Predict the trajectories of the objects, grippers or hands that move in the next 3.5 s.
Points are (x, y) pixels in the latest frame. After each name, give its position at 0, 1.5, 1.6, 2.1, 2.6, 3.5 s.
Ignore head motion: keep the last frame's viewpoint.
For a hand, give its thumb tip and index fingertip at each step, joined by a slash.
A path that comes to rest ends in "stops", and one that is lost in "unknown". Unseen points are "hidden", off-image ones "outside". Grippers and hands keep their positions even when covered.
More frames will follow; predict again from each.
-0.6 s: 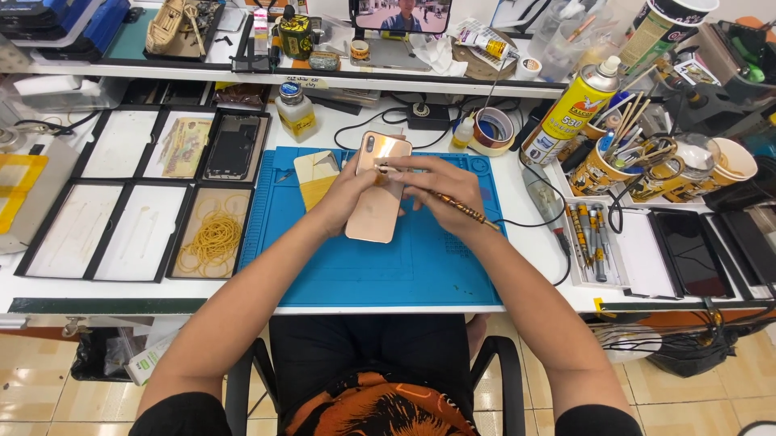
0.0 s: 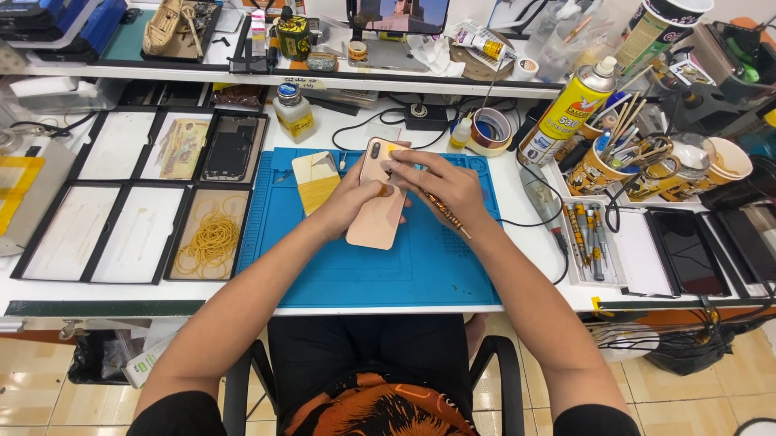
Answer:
rose gold smartphone: (378, 194) (378, 190) (378, 187) (364, 176) (247, 162) (260, 176)
brown and gold patterned pen-shaped tool: (441, 210) (443, 209) (439, 213) (426, 227) (476, 162) (455, 158)
left hand: (401, 198)/(402, 152) (388, 176)/(377, 148) (386, 174)/(371, 148) (369, 156)/(356, 137) (252, 145)/(228, 122) (262, 149)/(242, 137)
right hand: (394, 171)/(389, 157) (395, 193)/(386, 181) (389, 198)/(379, 189) (384, 208)/(376, 205) (441, 142)/(429, 140) (419, 155)/(413, 154)

